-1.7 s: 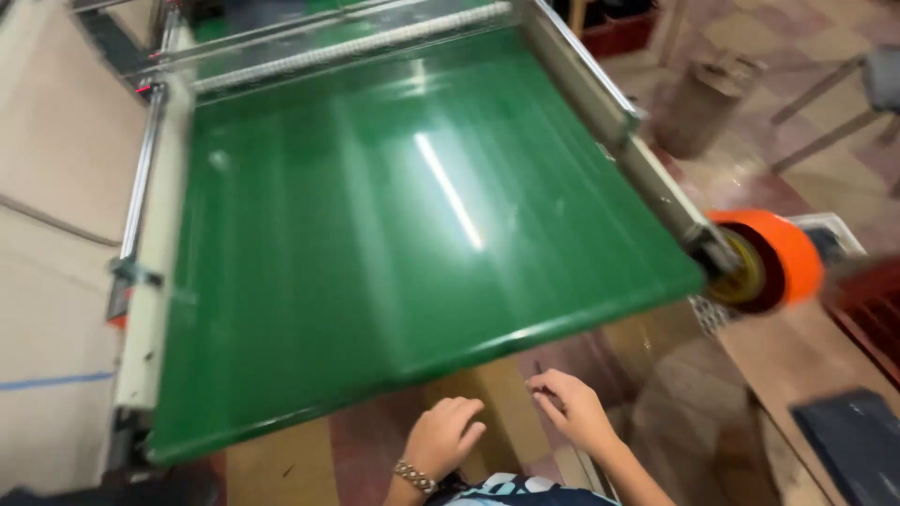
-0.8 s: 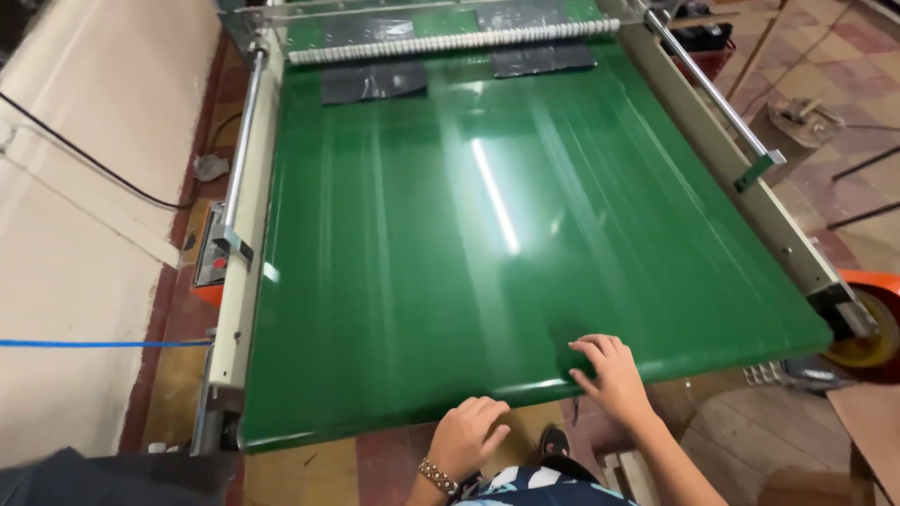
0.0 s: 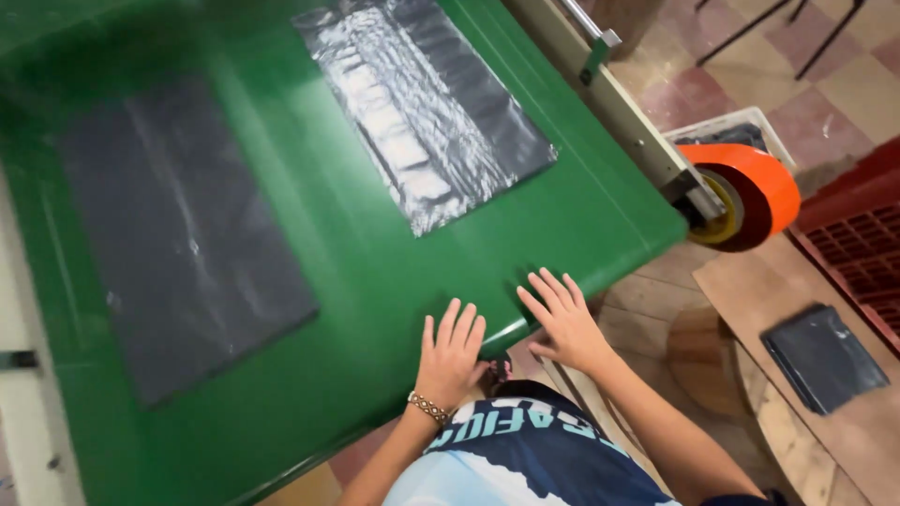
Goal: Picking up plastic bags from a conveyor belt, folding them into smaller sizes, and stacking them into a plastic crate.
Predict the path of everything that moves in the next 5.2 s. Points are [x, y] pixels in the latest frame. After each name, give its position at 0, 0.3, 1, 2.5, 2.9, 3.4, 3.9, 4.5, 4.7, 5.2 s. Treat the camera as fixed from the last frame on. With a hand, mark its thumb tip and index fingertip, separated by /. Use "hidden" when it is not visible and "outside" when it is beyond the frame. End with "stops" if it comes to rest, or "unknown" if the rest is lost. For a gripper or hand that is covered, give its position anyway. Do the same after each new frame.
black plastic bag: [426, 105] [480, 181] [460, 159] [467, 153] [490, 167] [485, 169] [488, 161] [485, 169] stops
black plastic bag: [186, 236] [186, 236] [186, 236] [186, 236] [186, 236] [186, 236] [186, 236] [186, 236] [171, 352] [226, 281]
left hand: [484, 365]/[482, 320] [505, 345]/[501, 298] [380, 136]/[374, 145] [431, 220]/[426, 225] [451, 155]/[463, 185] [453, 171]/[440, 181] [444, 302]/[403, 271] outside/[199, 490] [190, 505]/[194, 486] [117, 269]/[112, 280]
right hand: [530, 350]/[517, 291] [565, 317]/[559, 256] [506, 82]/[503, 66] [481, 213]/[456, 183] [502, 217]/[501, 220] [483, 181]/[484, 170] [460, 202]/[444, 166] [346, 456]/[302, 462] [321, 416]/[298, 415] [228, 174]/[242, 178]

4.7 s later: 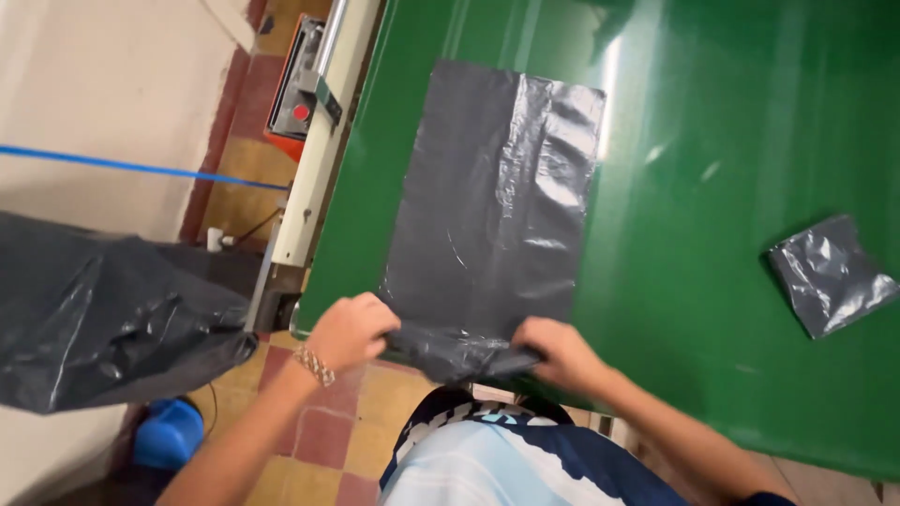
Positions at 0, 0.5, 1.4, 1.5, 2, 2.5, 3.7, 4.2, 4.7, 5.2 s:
black plastic bag: [489, 225] [501, 174] [493, 184] [489, 188] [492, 192] [532, 226] [820, 270] [802, 272] outside outside
left hand: [387, 334]/[397, 323] [455, 103]/[436, 105] [406, 111]/[427, 127] [417, 146]/[406, 131] [426, 217]/[421, 218] [502, 186]/[499, 221] [828, 235]/[806, 225] [810, 237]/[788, 219] outside outside
right hand: [526, 358]/[514, 343] [603, 93]/[594, 100] [550, 213]/[544, 205] [548, 225]/[542, 217] [537, 240]/[537, 226] [520, 280]/[505, 266] [845, 303]/outside [835, 302]/[885, 286] outside outside

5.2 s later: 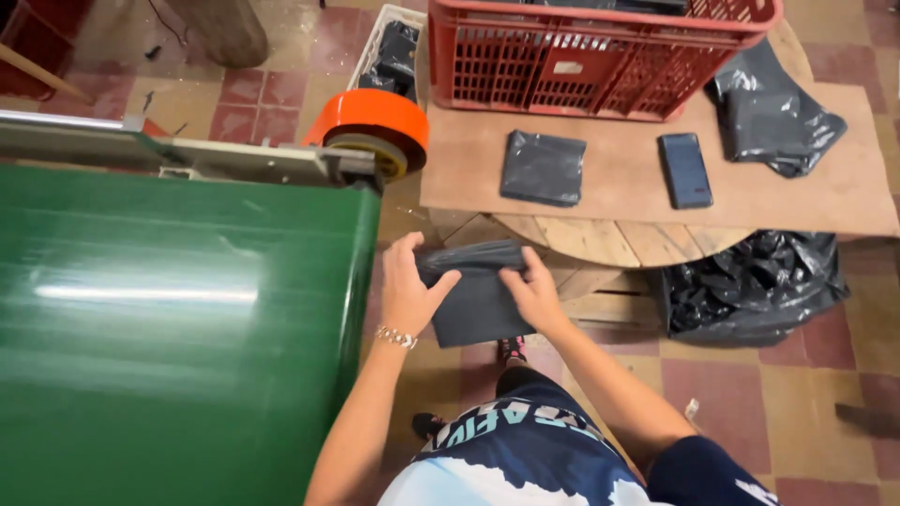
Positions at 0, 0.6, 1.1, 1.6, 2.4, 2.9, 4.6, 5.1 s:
black plastic bag: [475, 292] [544, 171] [542, 163] [546, 158] [547, 162] [547, 162] hidden hidden
left hand: [454, 272]/[428, 240] [509, 172]/[499, 177] [509, 176]/[500, 175] [512, 180]/[499, 165] [486, 273]/[485, 265] [451, 435]/[448, 430] unknown
right hand: [503, 266]/[502, 250] [580, 143]/[585, 146] [546, 156]/[545, 133] [518, 171]/[511, 142] [523, 177]/[519, 139] [452, 344]/[456, 347] unknown

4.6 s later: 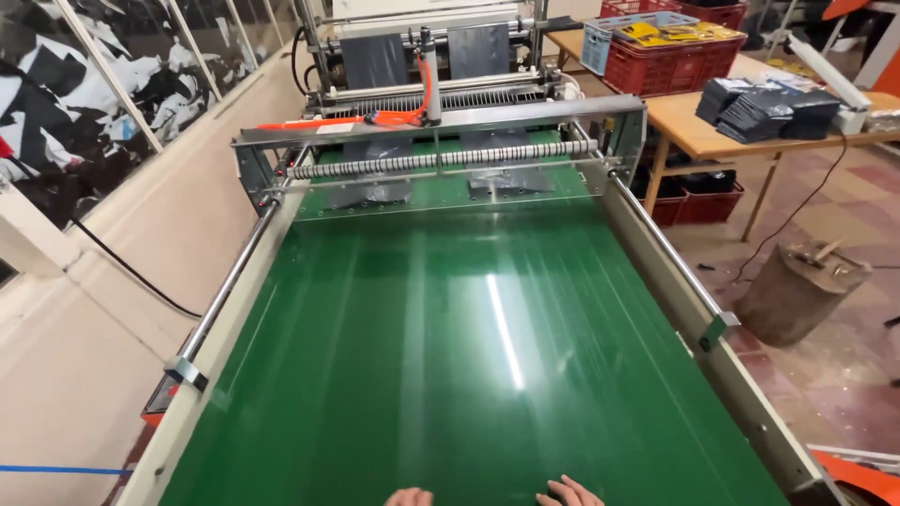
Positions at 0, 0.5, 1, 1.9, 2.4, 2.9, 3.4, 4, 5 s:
black plastic bag: [503, 171] [503, 171] [503, 171] [503, 171] [503, 171] [503, 171] [559, 402] [537, 420] [534, 402]

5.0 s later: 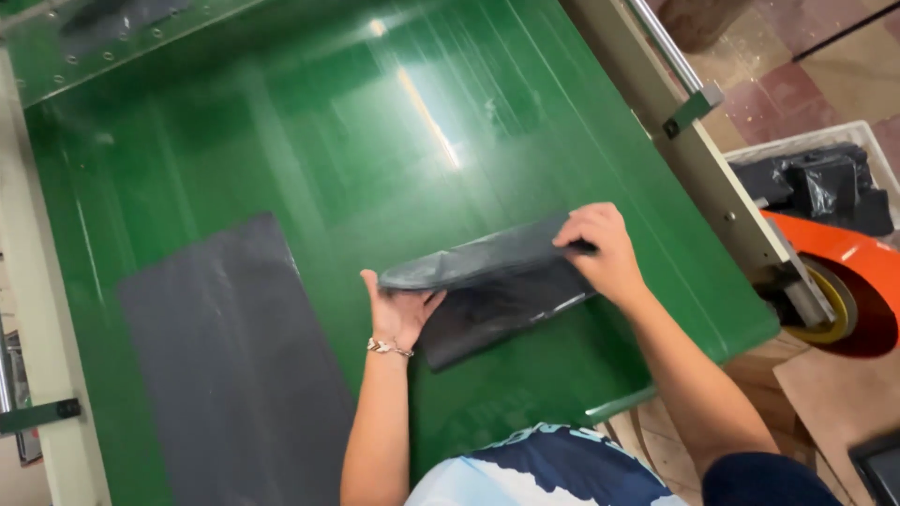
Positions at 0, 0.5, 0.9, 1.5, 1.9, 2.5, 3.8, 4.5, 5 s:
black plastic bag: [492, 281] [500, 298] [483, 296] [507, 320] [531, 292] stops
black plastic bag: [236, 372] [236, 372] [236, 372] [236, 372] [236, 372] [236, 372] [234, 334] [230, 323] [229, 364]
left hand: [367, 269]/[422, 264] [440, 311]/[410, 287] [475, 335]/[436, 290] [501, 336]/[496, 342] [492, 287]/[477, 296] outside/[392, 470] [123, 322]/[112, 316] [110, 340]/[182, 319] [179, 422]/[145, 406]
right hand: [562, 245]/[556, 242] [555, 307]/[551, 276] [512, 282]/[523, 230] [510, 377]/[486, 363] [554, 304]/[544, 304] [463, 459]/[436, 434] [247, 263]/[254, 252] [247, 263]/[240, 253] [304, 362]/[285, 365]

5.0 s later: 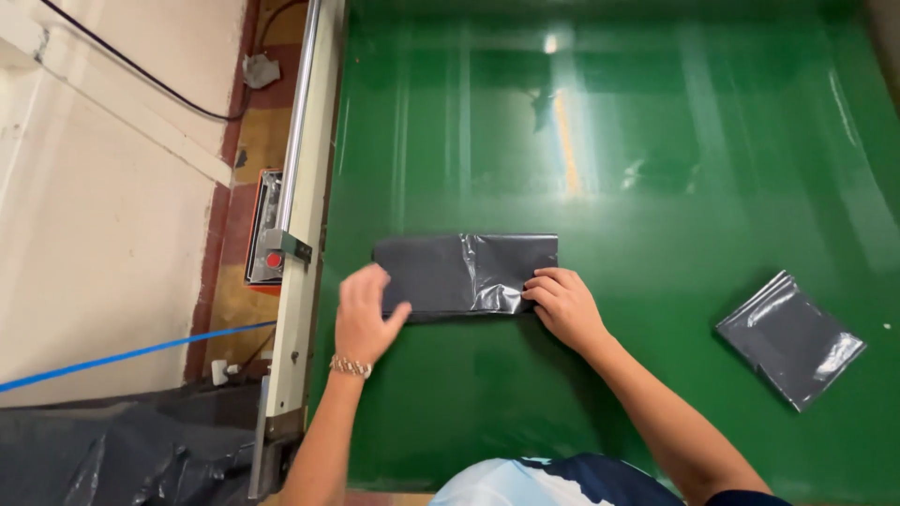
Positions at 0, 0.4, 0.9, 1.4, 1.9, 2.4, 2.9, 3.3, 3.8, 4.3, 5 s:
black plastic bag: [467, 274] [466, 273] [515, 301] [516, 300] [756, 331] [737, 325] outside outside outside outside outside
left hand: [405, 305]/[387, 277] [415, 321]/[408, 327] [465, 274]/[479, 310] [507, 289]/[496, 279] [760, 311]/[734, 299] [760, 311]/[735, 281] outside outside outside outside outside
right hand: [537, 303]/[527, 298] [506, 327]/[485, 297] [526, 362]/[509, 354] [543, 313]/[532, 314] [818, 361]/[878, 338] [802, 348]/[844, 320] outside outside outside outside outside

